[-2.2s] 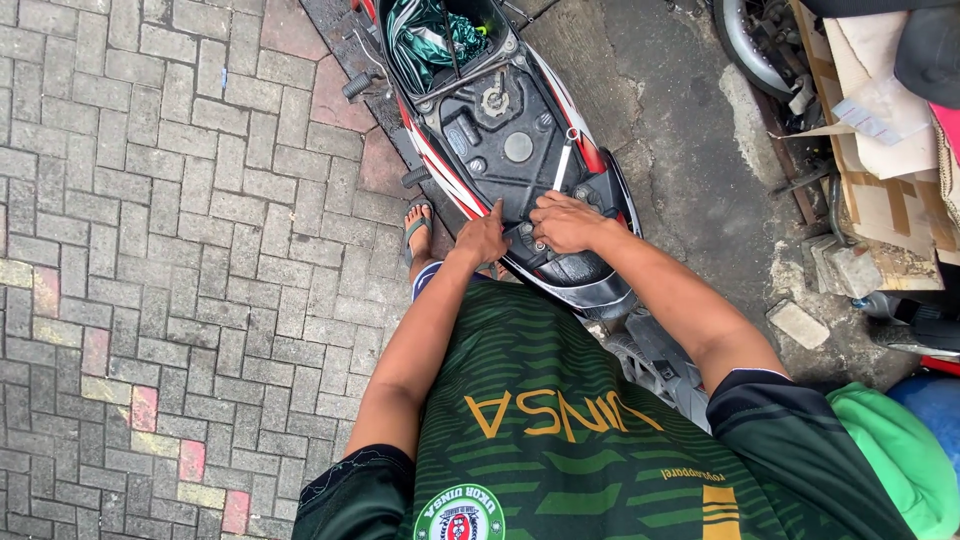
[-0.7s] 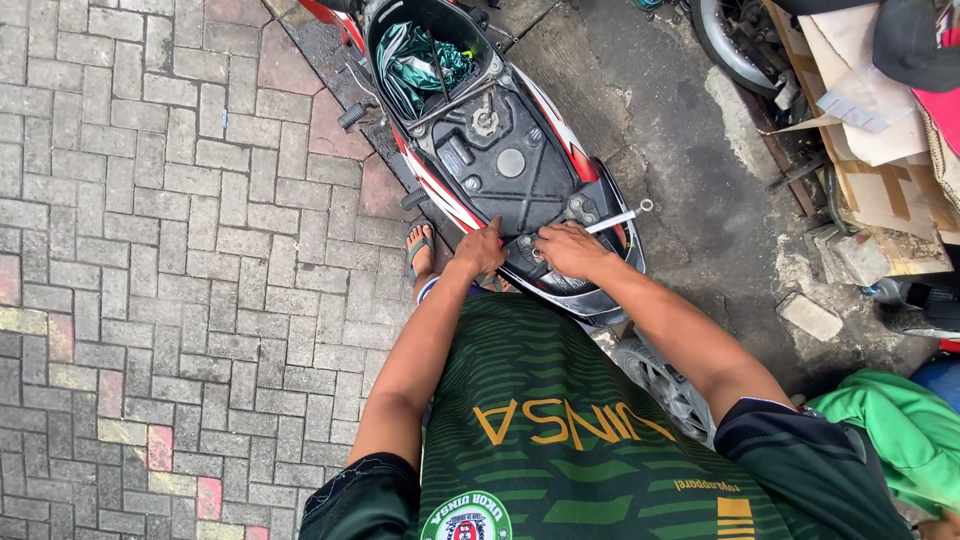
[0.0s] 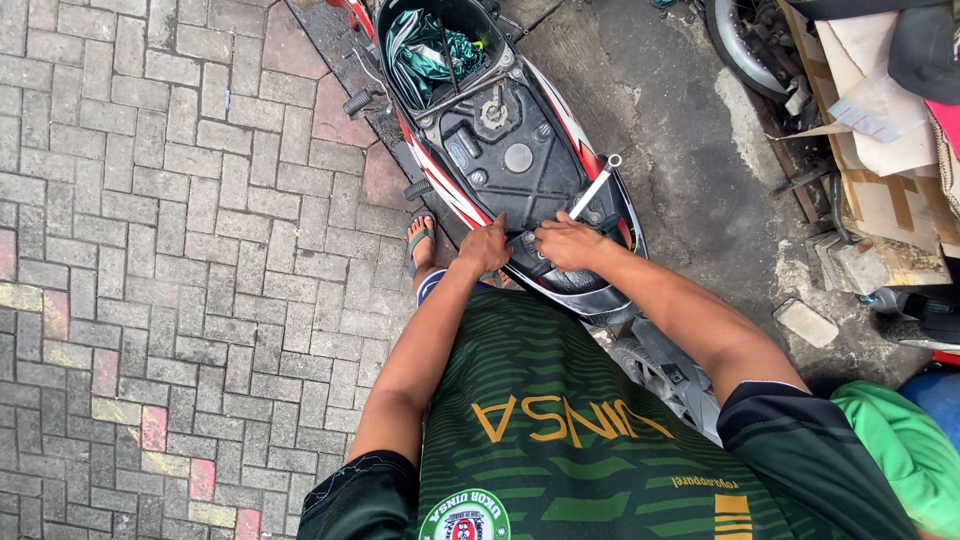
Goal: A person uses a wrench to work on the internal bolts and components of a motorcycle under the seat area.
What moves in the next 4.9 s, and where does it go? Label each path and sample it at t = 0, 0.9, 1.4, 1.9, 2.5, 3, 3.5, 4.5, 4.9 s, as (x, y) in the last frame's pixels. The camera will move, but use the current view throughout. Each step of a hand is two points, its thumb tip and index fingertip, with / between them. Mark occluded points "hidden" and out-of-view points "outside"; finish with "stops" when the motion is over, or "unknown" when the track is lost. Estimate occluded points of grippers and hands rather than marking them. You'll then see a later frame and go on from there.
silver ring wrench: (583, 199) (604, 280) hidden hidden hidden hidden hidden (607, 300) (612, 303)
left hand: (510, 250)/(501, 215) (511, 250)/(502, 217) (511, 250)/(502, 218) (510, 254)/(502, 219) (476, 251)/(487, 224) (448, 213)/(458, 198) (464, 199)/(472, 187) (525, 238)/(524, 233) (529, 238)/(531, 240)

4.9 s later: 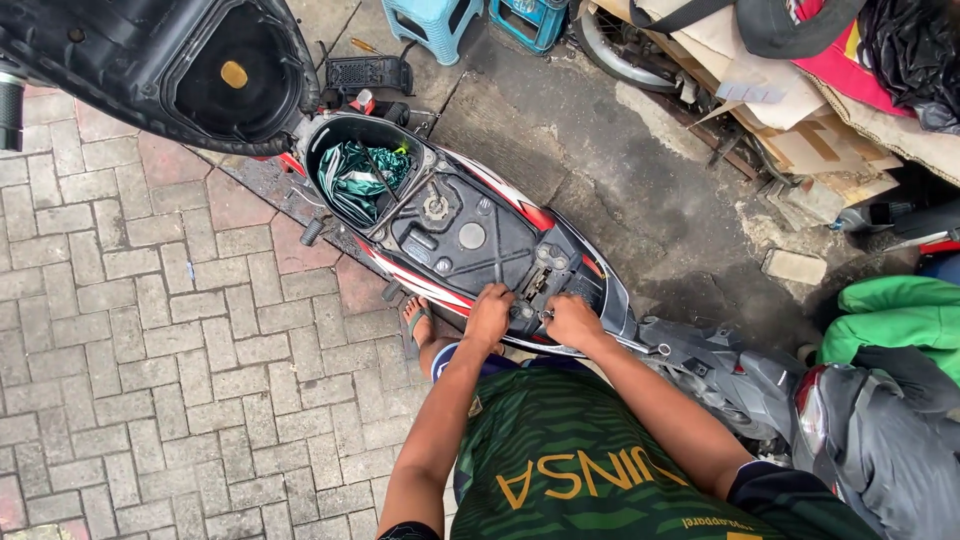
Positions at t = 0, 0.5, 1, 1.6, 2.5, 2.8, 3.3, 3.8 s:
silver ring wrench: (609, 334) (609, 329) (603, 325) (600, 329) (591, 327) (577, 276) (542, 243) (523, 244)
left hand: (510, 301)/(513, 302) (511, 301)/(517, 301) (510, 300)/(522, 295) (509, 302)/(519, 299) (512, 301)/(515, 290) (509, 308)/(509, 294) (509, 329)/(504, 299) (494, 318)/(499, 304)
right hand: (547, 320)/(547, 314) (547, 317)/(547, 315) (540, 320)/(541, 317) (545, 316)/(545, 312) (533, 316)/(535, 312) (522, 291)/(525, 291) (516, 294)/(522, 288) (507, 300)/(504, 297)

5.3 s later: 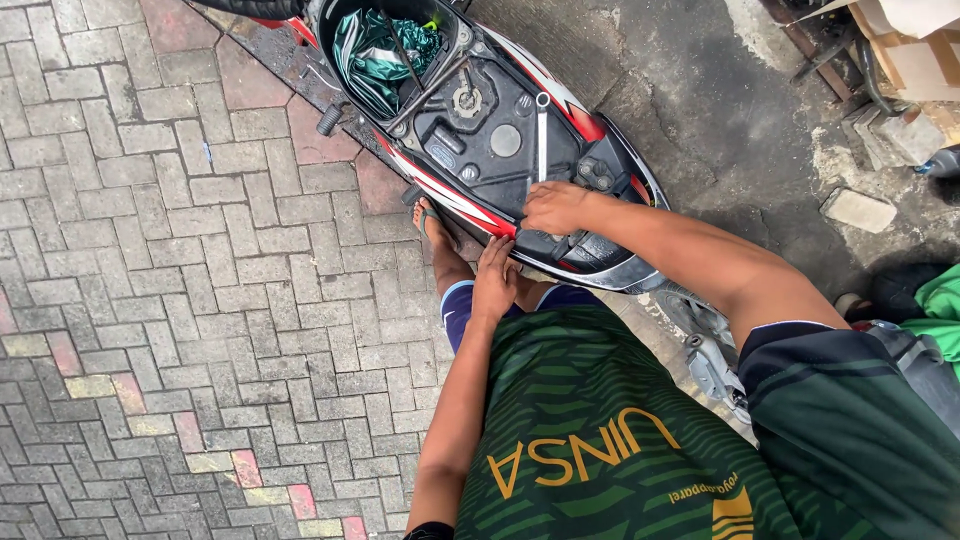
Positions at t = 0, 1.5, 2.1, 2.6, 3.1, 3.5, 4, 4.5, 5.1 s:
silver ring wrench: (542, 159) (599, 173) (542, 157) (596, 198) (574, 247) (558, 282) (531, 281) (518, 277) (502, 229)
left hand: (511, 269)/(514, 242) (511, 265)/(513, 243) (510, 266)/(515, 244) (509, 264)/(515, 244) (508, 264)/(513, 245) (510, 267)/(513, 245) (510, 265)/(511, 244) (521, 299)/(522, 275) (467, 240)/(484, 231)
right hand: (533, 219)/(531, 220) (548, 216)/(545, 211) (534, 220)/(534, 224) (539, 226)/(529, 218) (534, 227)/(543, 199) (537, 227)/(542, 204) (533, 229)/(545, 204) (526, 224)/(545, 205) (562, 208)/(561, 207)

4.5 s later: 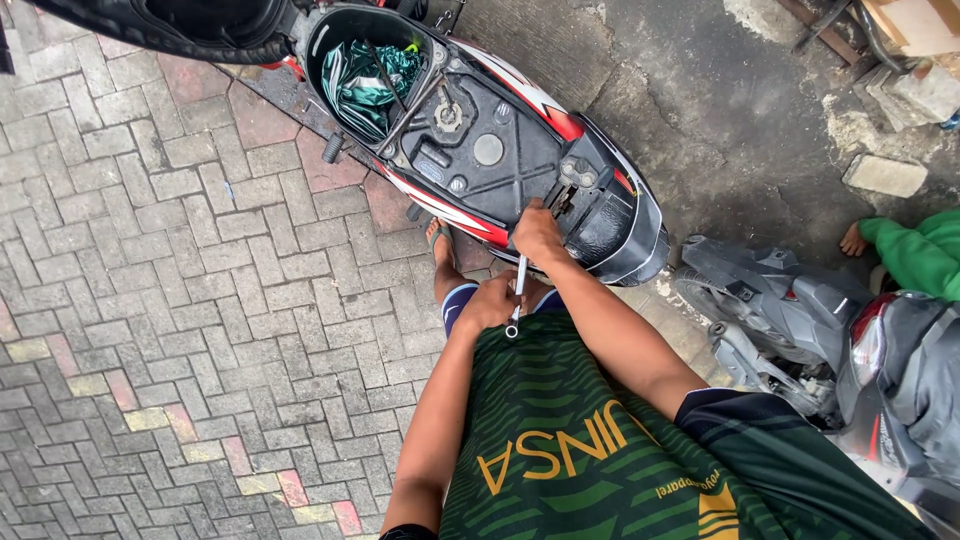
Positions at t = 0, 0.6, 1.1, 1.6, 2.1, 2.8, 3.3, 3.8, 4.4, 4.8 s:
silver ring wrench: (521, 278) (497, 232) (512, 181) (536, 177) (525, 179) (471, 162) (411, 176) (408, 175) (424, 195) (418, 191)
left hand: (523, 298)/(523, 275) (465, 247)/(481, 236) (493, 157)/(503, 162) (540, 145)/(542, 156) (523, 161)/(523, 161) (444, 158)/(442, 177) (389, 181)/(397, 199) (384, 183)/(393, 200) (398, 199)/(405, 216) (390, 199)/(398, 216)
right hand: (524, 225)/(542, 205) (551, 205)/(552, 204) (544, 264)/(547, 260) (532, 297)/(535, 293) (524, 275)/(528, 270) (525, 227)/(529, 223) (531, 220)/(538, 217) stops

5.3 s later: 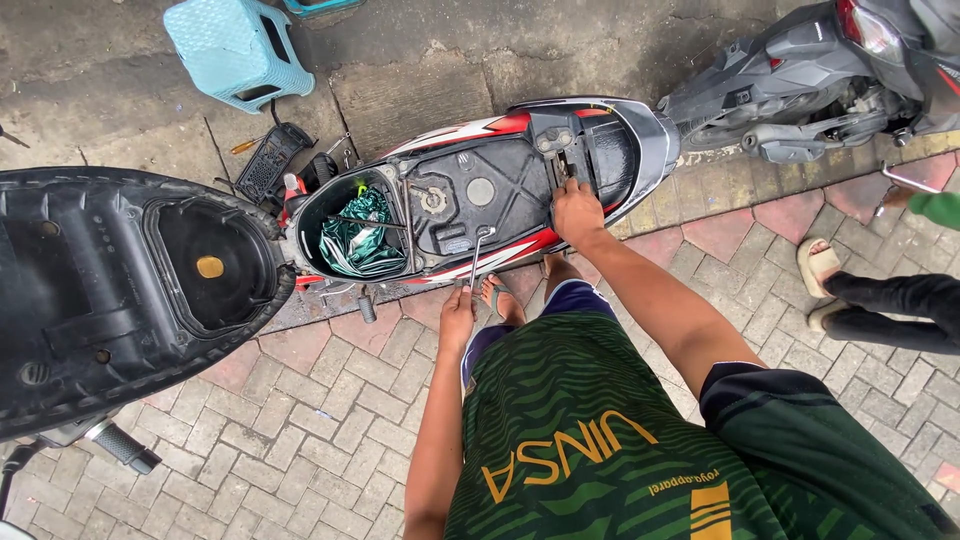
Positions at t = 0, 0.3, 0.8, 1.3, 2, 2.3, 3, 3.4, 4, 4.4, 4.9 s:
silver ring wrench: (474, 267) (477, 257) (536, 193) (588, 135) (546, 139) (591, 143) (599, 146) (566, 130) (540, 146) (555, 143) (602, 156)
left hand: (464, 289)/(479, 293) (468, 278)/(485, 280) (551, 236)/(549, 220) (554, 232)/(552, 225) (579, 232)/(570, 222) (576, 223)/(569, 216) (570, 238)/(563, 230) (572, 240)/(565, 233) (589, 240)/(573, 226) stops
right hand: (559, 207)/(563, 197) (542, 220)/(554, 204) (524, 178)/(520, 198) (560, 163)/(567, 160) (551, 181)/(551, 172) (570, 181)/(581, 176) (574, 183)/(585, 176) (561, 173)/(560, 163) (553, 186)/(549, 176) (555, 186)/(562, 174) (573, 188)/(585, 184)

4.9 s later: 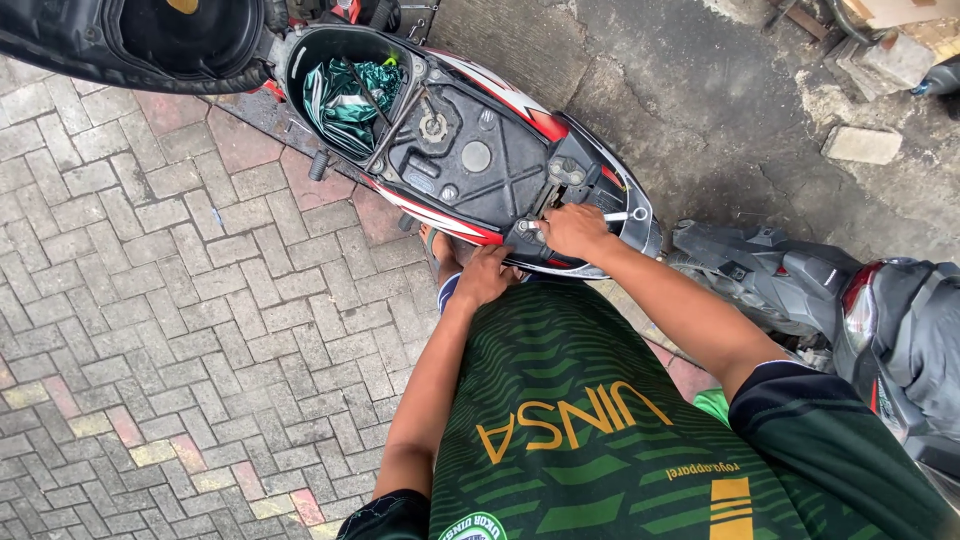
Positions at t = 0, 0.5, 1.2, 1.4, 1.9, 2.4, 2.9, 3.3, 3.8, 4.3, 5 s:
silver ring wrench: (583, 219) (575, 176) (578, 182) (603, 215) (601, 202) (557, 170) (533, 171) (526, 173) (551, 169) (597, 206) (577, 175)
right hand: (539, 223)/(553, 229) (543, 213)/(553, 205) (543, 219)/(561, 211) (554, 230)/(571, 235) (555, 218)/(565, 221) (539, 220)/(553, 209) (531, 222)/(542, 209) (529, 225)/(536, 211) (533, 221)/(543, 210) (546, 235)/(549, 232) (538, 226)/(538, 221)

